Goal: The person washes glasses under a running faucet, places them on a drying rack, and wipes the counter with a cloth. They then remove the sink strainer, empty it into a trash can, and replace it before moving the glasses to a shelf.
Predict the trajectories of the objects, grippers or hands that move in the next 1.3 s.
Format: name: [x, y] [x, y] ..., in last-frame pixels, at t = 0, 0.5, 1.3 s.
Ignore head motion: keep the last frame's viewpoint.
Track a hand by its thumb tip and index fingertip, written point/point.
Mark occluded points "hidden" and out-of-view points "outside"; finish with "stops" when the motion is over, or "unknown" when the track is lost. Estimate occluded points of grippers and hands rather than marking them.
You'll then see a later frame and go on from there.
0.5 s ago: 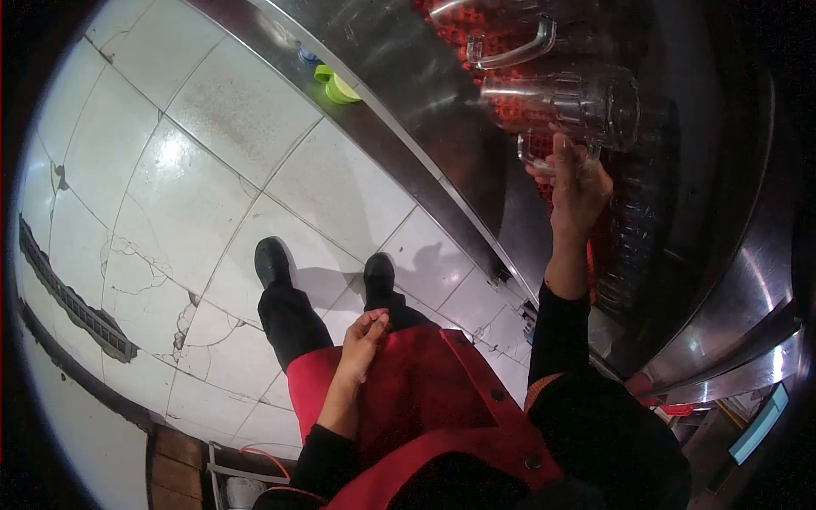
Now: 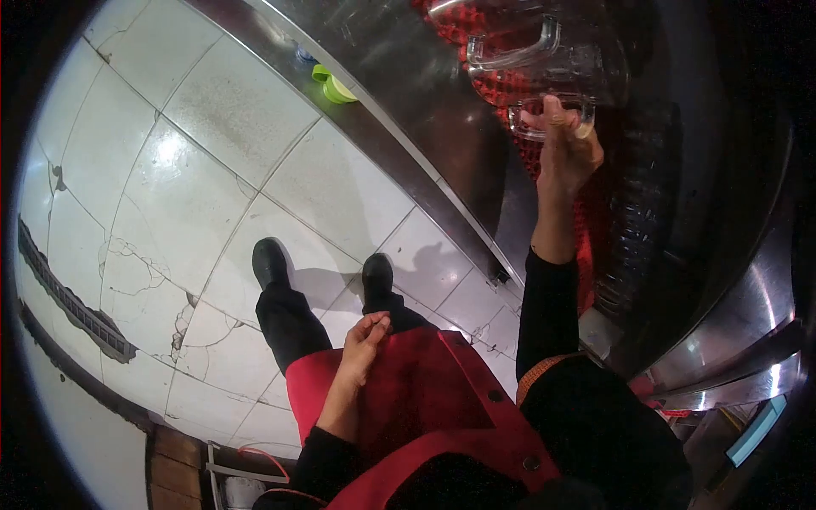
clear glass mug with handle: [556, 76] [559, 70] [516, 77]
left hand: [385, 321]/[389, 317] [389, 323]/[394, 320] [362, 334]/[368, 326]
right hand: [546, 103]/[548, 109] [550, 100]/[542, 101] [435, 355]/[444, 323]

